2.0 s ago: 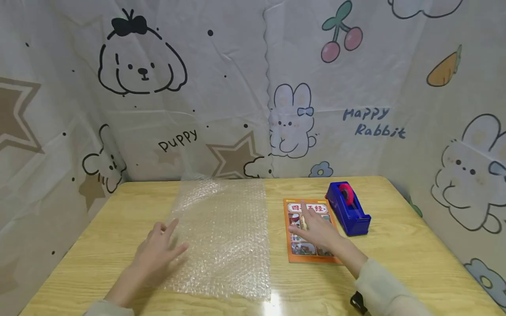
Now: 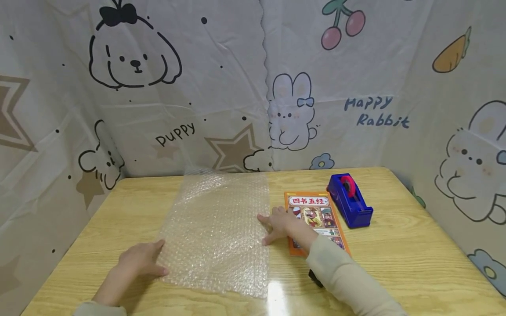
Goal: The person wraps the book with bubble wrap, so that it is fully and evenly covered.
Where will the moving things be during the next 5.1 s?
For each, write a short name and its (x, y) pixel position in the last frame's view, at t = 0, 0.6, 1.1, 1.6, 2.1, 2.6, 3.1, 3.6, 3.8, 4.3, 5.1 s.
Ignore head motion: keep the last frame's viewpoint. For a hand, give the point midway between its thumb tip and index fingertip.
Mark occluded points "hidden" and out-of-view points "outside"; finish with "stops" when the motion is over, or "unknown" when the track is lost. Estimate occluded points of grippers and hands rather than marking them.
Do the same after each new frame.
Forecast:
left hand: (168, 252) (168, 247) (168, 243) (169, 240) (169, 241) (180, 238) (235, 231) (268, 233) (280, 228) (290, 225) (296, 238)
right hand: (259, 227) (261, 231) (261, 234) (264, 238) (266, 237) (269, 237) (287, 227) (306, 227) (315, 226) (326, 231) (327, 228)

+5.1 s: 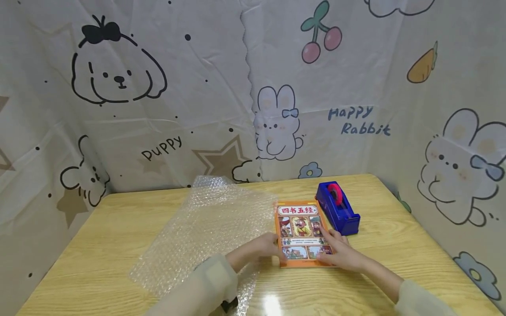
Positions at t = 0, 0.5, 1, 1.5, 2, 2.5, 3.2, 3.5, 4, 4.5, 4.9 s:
orange illustrated book: (304, 233) (305, 235) (305, 232) (304, 220) (281, 220) (248, 224) (216, 224) (215, 226) (215, 229) (216, 231) (216, 234)
left hand: (285, 250) (284, 240) (284, 239) (280, 226) (254, 230) (222, 234) (192, 237) (189, 242) (191, 242) (192, 245) (193, 248)
right hand: (316, 238) (319, 239) (322, 238) (323, 228) (304, 224) (271, 226) (237, 223) (233, 225) (233, 226) (236, 230) (238, 231)

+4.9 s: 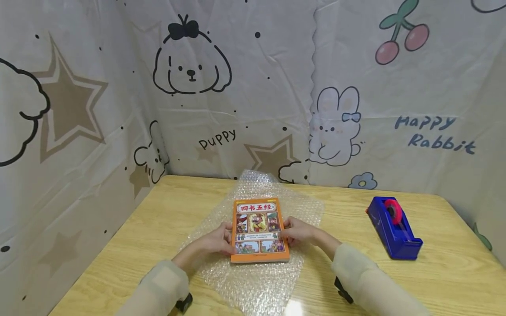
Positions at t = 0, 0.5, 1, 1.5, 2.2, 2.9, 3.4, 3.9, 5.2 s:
clear bubble wrap sheet: (257, 266) (257, 266) (257, 266) (257, 266) (257, 266) (257, 266) (258, 270) (258, 272) (258, 237)
right hand: (280, 230) (279, 225) (279, 222) (278, 224) (272, 241) (280, 284) (280, 286) (280, 288) (278, 251)

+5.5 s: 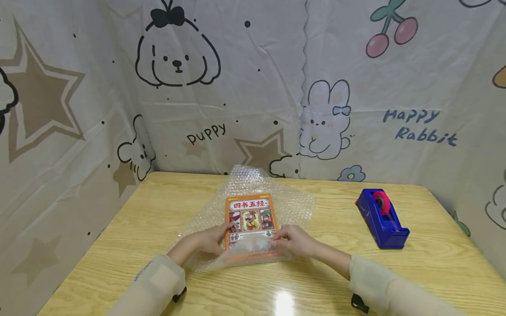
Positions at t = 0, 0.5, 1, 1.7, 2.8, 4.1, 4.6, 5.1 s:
clear bubble wrap sheet: (250, 233) (250, 232) (250, 233) (250, 233) (253, 235) (281, 262) stops
orange illustrated book: (251, 226) (252, 227) (252, 226) (253, 226) (254, 228) (285, 260) stops
left hand: (231, 236) (235, 226) (235, 227) (234, 232) (236, 235) (265, 266) (266, 265) (269, 273)
right hand: (271, 242) (273, 244) (274, 243) (267, 233) (269, 239) (302, 278) (302, 277) (298, 270)

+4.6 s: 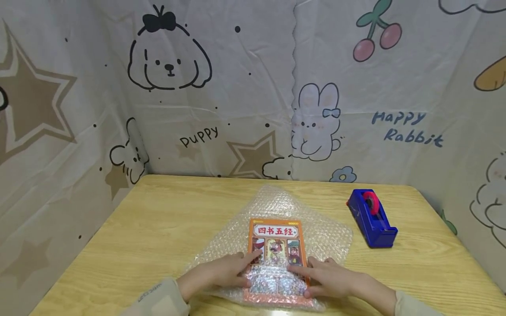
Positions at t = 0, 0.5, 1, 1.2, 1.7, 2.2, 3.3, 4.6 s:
left hand: (258, 265) (261, 274) (261, 272) (261, 273) (261, 272) (262, 273) (262, 275) (266, 271)
right hand: (293, 277) (289, 270) (298, 204) (299, 204) (294, 199) (281, 198) (288, 241) (289, 234)

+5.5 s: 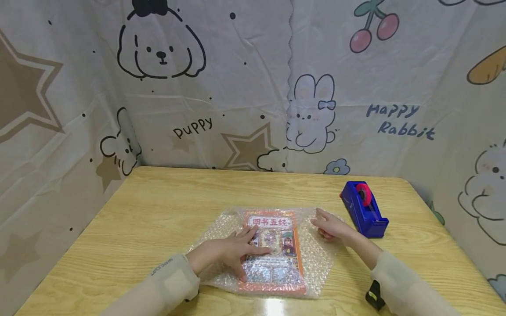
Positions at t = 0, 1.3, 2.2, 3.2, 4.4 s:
right hand: (312, 212) (323, 224) (292, 212) (279, 228) (277, 225)

